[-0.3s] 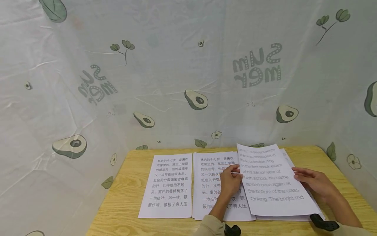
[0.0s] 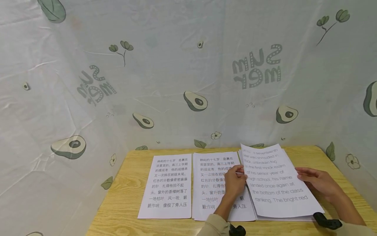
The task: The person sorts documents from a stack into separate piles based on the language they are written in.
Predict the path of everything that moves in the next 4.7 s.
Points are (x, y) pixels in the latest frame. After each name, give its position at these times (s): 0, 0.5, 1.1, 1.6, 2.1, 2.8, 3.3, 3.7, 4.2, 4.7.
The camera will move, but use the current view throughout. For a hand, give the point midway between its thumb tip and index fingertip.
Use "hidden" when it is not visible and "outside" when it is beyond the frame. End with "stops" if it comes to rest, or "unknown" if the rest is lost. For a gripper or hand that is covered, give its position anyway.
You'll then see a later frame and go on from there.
left hand: (249, 170) (252, 171) (247, 168) (228, 168) (211, 171) (199, 174) (200, 178) stops
right hand: (299, 171) (302, 172) (307, 174) (281, 174) (259, 175) (248, 178) (247, 179) stops

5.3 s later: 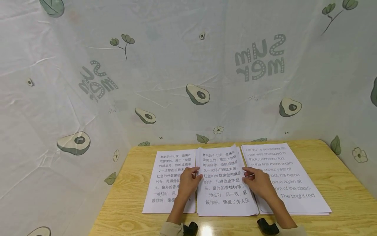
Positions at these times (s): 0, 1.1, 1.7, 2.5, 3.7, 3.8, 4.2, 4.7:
white sheet with Chinese text: (224, 179) (214, 179) (198, 177) (180, 178) (170, 179) stops
left hand: (204, 171) (195, 170) (179, 170) (162, 172) (152, 173) (152, 173) (159, 169) (182, 169)
right hand: (246, 174) (239, 172) (224, 172) (205, 173) (194, 176) (195, 175) (204, 174) (225, 172)

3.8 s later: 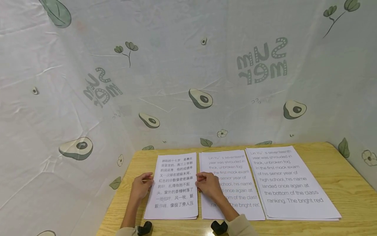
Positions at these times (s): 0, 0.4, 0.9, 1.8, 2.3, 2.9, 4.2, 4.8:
white sheet with English text: (229, 184) (229, 184) (229, 184) (229, 184) (229, 184) (229, 184) (230, 182) (241, 180)
left hand: (156, 177) (163, 174) (186, 173) (207, 173) (207, 175) (208, 175) (208, 172) (216, 170)
right hand: (199, 179) (208, 178) (230, 176) (257, 176) (256, 178) (254, 178) (254, 175) (264, 172)

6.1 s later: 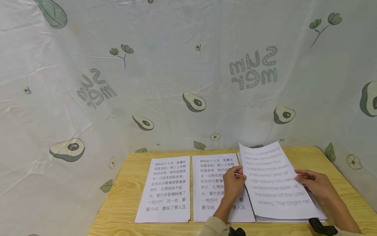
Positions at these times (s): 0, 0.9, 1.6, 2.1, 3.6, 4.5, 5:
left hand: (247, 172) (253, 174) (237, 172) (215, 173) (200, 178) (201, 177) (201, 175)
right hand: (300, 173) (302, 178) (286, 173) (258, 176) (245, 182) stops

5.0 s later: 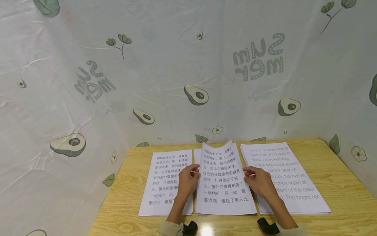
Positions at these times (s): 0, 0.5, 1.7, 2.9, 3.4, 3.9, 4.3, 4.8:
white sheet with Chinese text: (223, 178) (222, 178) (187, 179) (169, 180) stops
left hand: (203, 170) (201, 170) (168, 172) (152, 173) (154, 170) (174, 168) (190, 166) (199, 168)
right hand: (247, 173) (246, 173) (211, 174) (194, 177) (202, 175) (223, 172) (242, 171) (249, 172)

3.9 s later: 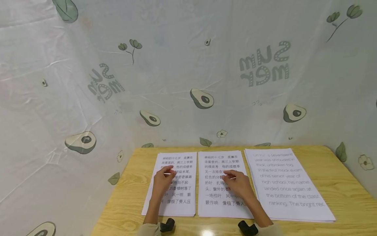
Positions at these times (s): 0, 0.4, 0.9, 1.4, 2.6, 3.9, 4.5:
white sheet with Chinese text: (224, 183) (224, 183) (224, 183) (224, 183) (225, 181) (219, 179) (201, 180)
left hand: (178, 169) (194, 168) (203, 170) (204, 173) (206, 172) (198, 171) (182, 171)
right hand: (227, 175) (245, 175) (253, 176) (251, 178) (248, 178) (245, 175) (226, 175)

